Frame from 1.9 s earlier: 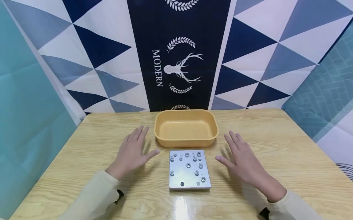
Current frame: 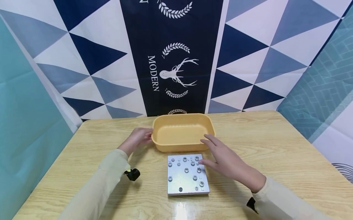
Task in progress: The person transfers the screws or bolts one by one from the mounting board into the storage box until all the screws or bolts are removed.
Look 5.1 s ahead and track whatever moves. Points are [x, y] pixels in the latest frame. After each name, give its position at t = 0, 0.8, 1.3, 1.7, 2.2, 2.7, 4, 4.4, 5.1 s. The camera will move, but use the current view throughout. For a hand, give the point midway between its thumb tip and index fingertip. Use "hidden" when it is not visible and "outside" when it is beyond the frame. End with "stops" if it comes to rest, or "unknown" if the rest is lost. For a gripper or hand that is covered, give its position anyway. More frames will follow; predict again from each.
right hand: [206, 150] [203, 150] [202, 151] [204, 153] [203, 156] [202, 159] stops

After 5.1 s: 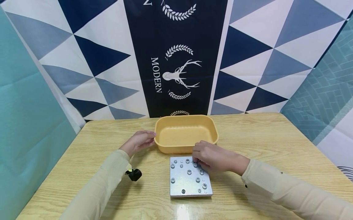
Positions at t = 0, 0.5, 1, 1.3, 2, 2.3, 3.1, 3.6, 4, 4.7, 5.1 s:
silver socket-head bolt: [199, 161] [199, 161] [199, 161] [199, 160] [199, 158] [198, 154] [197, 143] [192, 132] [188, 126] [183, 126] [182, 127]
right hand: [203, 162] [203, 162] [203, 162] [203, 161] [203, 158] [203, 154] [201, 142] [196, 131] [192, 125] [188, 125] [186, 125]

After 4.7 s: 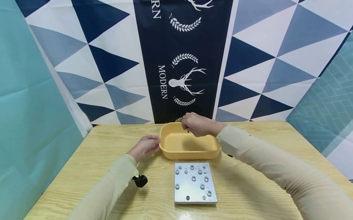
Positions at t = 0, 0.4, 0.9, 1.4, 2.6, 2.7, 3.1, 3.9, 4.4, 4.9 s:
silver socket-head bolt: [188, 131] [187, 131] [184, 131] [183, 130] [180, 135] stops
right hand: [192, 129] [191, 129] [188, 129] [187, 129] [191, 139] [191, 142] [193, 156] [196, 168] stops

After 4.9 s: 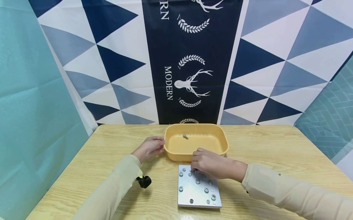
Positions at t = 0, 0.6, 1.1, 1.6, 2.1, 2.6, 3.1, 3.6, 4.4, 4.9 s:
silver socket-head bolt: [196, 170] [195, 169] [196, 167] [196, 161] [196, 150] [197, 143] [198, 136] [198, 133] [192, 129] [191, 129]
right hand: [199, 171] [199, 169] [199, 166] [200, 159] [201, 149] [201, 143] [202, 136] [203, 133] [198, 129] [196, 129]

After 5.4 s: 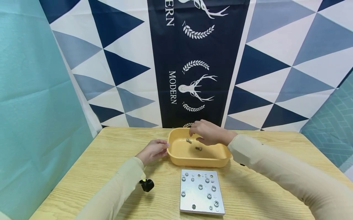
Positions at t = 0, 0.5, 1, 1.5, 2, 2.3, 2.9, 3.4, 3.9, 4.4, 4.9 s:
small silver socket-head bolt: [186, 174] [186, 174] [186, 174] [186, 174] [186, 175] [187, 174] [186, 174] [186, 173] [186, 171] [186, 168] [188, 163]
right hand: [199, 138] [199, 151] [195, 165] [192, 175] [191, 177] [191, 177] [190, 176] [189, 175] [190, 173] [190, 169] [191, 163]

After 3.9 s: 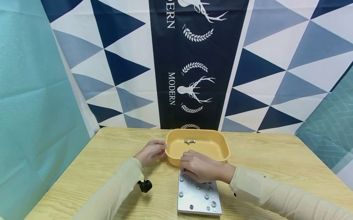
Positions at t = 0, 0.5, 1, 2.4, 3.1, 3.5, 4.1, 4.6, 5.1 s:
small silver socket-head bolt: [184, 171] [185, 168] [187, 163] [195, 145] [196, 140] [196, 137] [195, 145] stops
right hand: [188, 172] [188, 169] [190, 163] [199, 144] [201, 138] [201, 135] [201, 140] [199, 155] [199, 162]

